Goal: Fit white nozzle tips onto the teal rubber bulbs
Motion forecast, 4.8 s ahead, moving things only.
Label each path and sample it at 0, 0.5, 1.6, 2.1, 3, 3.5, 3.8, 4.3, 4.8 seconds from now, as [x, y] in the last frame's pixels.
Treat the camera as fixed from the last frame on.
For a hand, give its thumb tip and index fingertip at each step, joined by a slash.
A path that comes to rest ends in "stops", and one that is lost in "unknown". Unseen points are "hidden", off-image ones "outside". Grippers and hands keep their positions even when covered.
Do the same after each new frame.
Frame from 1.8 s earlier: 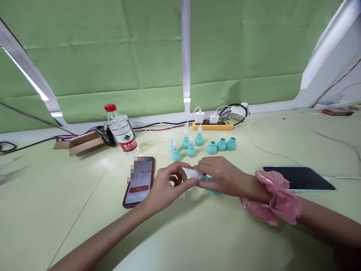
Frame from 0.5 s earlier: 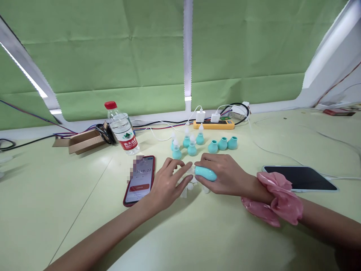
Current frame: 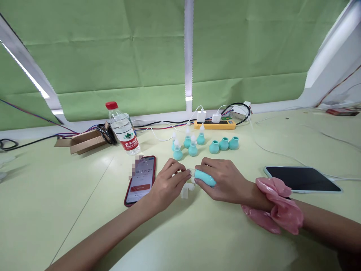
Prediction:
teal rubber bulb: [205, 178] [202, 180] [209, 179] [209, 178] [207, 175] [205, 193] [207, 195] [228, 153] [219, 137]
white nozzle tip: [192, 174] [190, 175] [196, 179] [197, 178] [191, 173] [188, 180] [185, 185] hidden hidden
left hand: [187, 176]/[192, 175] [182, 176]/[187, 177] [192, 179]/[197, 180] [191, 184]/[193, 191] [184, 169]/[187, 166] [193, 180]/[182, 197] [189, 173]/[180, 192] [193, 184]/[195, 176] [198, 190]/[196, 171]
right hand: [199, 178]/[198, 174] [197, 180]/[197, 175] [202, 182]/[212, 187] [204, 178]/[216, 184] [198, 180]/[198, 176] [193, 202]/[198, 197] [196, 205]/[196, 199] [215, 157]/[212, 152] [217, 134]/[216, 130]

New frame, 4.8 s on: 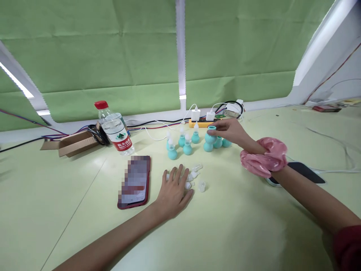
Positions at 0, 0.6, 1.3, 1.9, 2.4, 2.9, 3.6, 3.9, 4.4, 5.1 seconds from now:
teal rubber bulb: [211, 135] [198, 146] stops
teal rubber bulb: [187, 149] [187, 149] [185, 150] [190, 161] [196, 174] [199, 167] [196, 177] stops
white nozzle tip: [187, 138] [187, 138] [186, 140] [190, 186] [183, 172] [186, 165] [182, 175] [180, 174] [179, 173] [178, 170]
left hand: [191, 190]/[189, 171] [188, 190]/[191, 172] [189, 193]/[191, 174] [193, 186]/[192, 180] [176, 169]/[175, 170] [186, 185]/[191, 182] [178, 177]/[185, 174] [180, 173]/[183, 175] [175, 179]/[178, 183] [176, 187]/[177, 190]
right hand: [208, 133]/[208, 129] [195, 146]/[196, 142] [180, 143]/[190, 146] [192, 187]/[195, 186] [188, 176]/[190, 175] [196, 168]/[195, 164] [190, 178]/[195, 175] [190, 178]/[192, 176] [190, 180]/[190, 178] [185, 169]/[191, 173]

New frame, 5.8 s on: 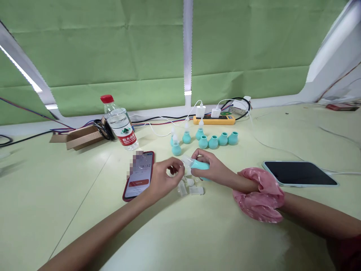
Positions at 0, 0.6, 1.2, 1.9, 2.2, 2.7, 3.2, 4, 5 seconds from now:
teal rubber bulb: [200, 166] [197, 185] [203, 154] [193, 143] [190, 138] [191, 140] [193, 143] stops
teal rubber bulb: [177, 150] [177, 150] [177, 150] [177, 150] [177, 150] [175, 149] [195, 173] [206, 167] [206, 169]
white nozzle tip: [187, 162] [184, 185] hidden hidden hidden hidden hidden hidden hidden
white nozzle tip: [175, 139] [175, 139] [175, 139] [175, 139] [175, 139] [176, 137] [189, 159] [191, 163] [192, 168]
left hand: [183, 166]/[183, 169] [191, 173]/[177, 184] [186, 173]/[188, 166] [195, 185]/[199, 174] [196, 186]/[197, 171] [197, 189]/[201, 176] [187, 174]/[182, 160] [184, 163]/[183, 157] [188, 172]/[194, 169]
right hand: [192, 172]/[195, 163] [186, 197]/[190, 196] [199, 144]/[196, 150] [188, 142]/[189, 138] [184, 140]/[184, 134] [173, 144]/[175, 137] [190, 170]/[183, 155] [198, 169]/[195, 169] [199, 172]/[196, 173]

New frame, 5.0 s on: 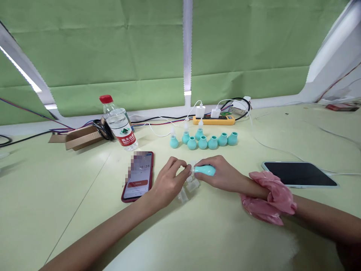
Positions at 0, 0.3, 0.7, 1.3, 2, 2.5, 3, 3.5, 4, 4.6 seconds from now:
teal rubber bulb: [205, 171] [204, 172] [204, 174] [203, 178] [203, 180] [204, 173] [208, 157] [204, 172] [207, 193] [203, 196]
white nozzle tip: [191, 169] [190, 170] [191, 170] [191, 173] [191, 175] [191, 172] [193, 154] [190, 171] [189, 180] [189, 196]
left hand: [187, 173]/[193, 170] [187, 176]/[191, 174] [188, 173]/[192, 170] [185, 177]/[189, 180] [185, 176]/[182, 182] [186, 180]/[189, 183] [186, 179]/[191, 181] [186, 171]/[184, 160] [197, 186]/[186, 191] [196, 177]/[182, 195]
right hand: [198, 174]/[195, 175] [196, 174]/[194, 176] [197, 176]/[196, 174] [198, 179]/[198, 179] [197, 180]/[197, 179] [197, 176]/[194, 177] [199, 159]/[198, 158] [195, 179]/[194, 173] [194, 180]/[198, 196] [201, 211]/[204, 213]

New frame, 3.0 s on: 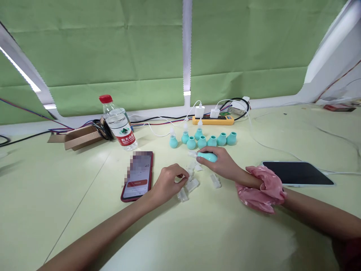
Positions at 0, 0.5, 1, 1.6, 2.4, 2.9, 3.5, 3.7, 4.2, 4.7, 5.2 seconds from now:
teal rubber bulb: [207, 157] [204, 171] [206, 191] [202, 194] [182, 147] stops
teal rubber bulb: [173, 142] [173, 142] [173, 142] [173, 142] [173, 142] [173, 142] [173, 142] [169, 142] [163, 141] [157, 139] [207, 177]
white nozzle tip: [192, 154] [189, 170] [188, 179] [187, 194] hidden hidden hidden hidden hidden hidden hidden
white nozzle tip: [172, 132] [172, 132] [172, 132] [172, 132] [172, 132] [172, 132] [167, 132] [165, 132] [155, 132] [143, 132] [192, 175]
left hand: [185, 178]/[190, 180] [185, 170]/[183, 160] [195, 185]/[185, 190] [195, 176]/[181, 193] [194, 189]/[195, 170] [193, 197]/[191, 171] [190, 195]/[194, 177] [188, 193]/[192, 177] [188, 194]/[191, 182] [179, 192]/[182, 185] [186, 175]/[187, 170]
right hand: [198, 158]/[197, 157] [194, 178]/[193, 172] [193, 179]/[197, 194] [199, 209]/[202, 211] [177, 148]/[178, 145] [177, 144]/[175, 138] [163, 138]/[173, 136] [166, 131]/[170, 134] unknown

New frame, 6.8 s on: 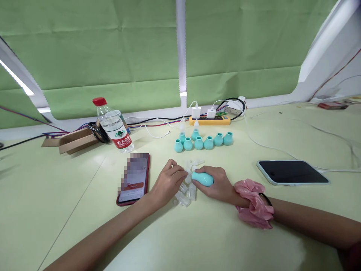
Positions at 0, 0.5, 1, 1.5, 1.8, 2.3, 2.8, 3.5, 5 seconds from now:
teal rubber bulb: [202, 178] [203, 176] [208, 166] [203, 183] [204, 199] [210, 165] [175, 154] [172, 162] [172, 162]
teal rubber bulb: [182, 138] [182, 138] [182, 138] [182, 138] [182, 138] [182, 138] [182, 138] [182, 138] [206, 187]
white nozzle tip: [188, 175] [189, 173] [192, 163] [188, 182] hidden hidden hidden hidden hidden
white nozzle tip: [182, 128] [182, 128] [182, 128] [182, 128] [182, 128] [182, 128] [182, 128] [182, 128] [189, 182]
left hand: [186, 175]/[190, 176] [183, 176]/[186, 178] [182, 175]/[185, 176] [185, 178]/[187, 181] [191, 187]/[182, 207] [189, 184]/[190, 176] [196, 204]/[199, 181] [189, 199]/[193, 180] [190, 180]/[191, 179]
right hand: [196, 181]/[196, 174] [196, 179]/[198, 172] [197, 170]/[201, 165] [194, 190]/[196, 180] [194, 212]/[198, 200] [203, 171]/[205, 162] [174, 154]/[176, 153] [173, 131]/[176, 120] [194, 192]/[190, 186]

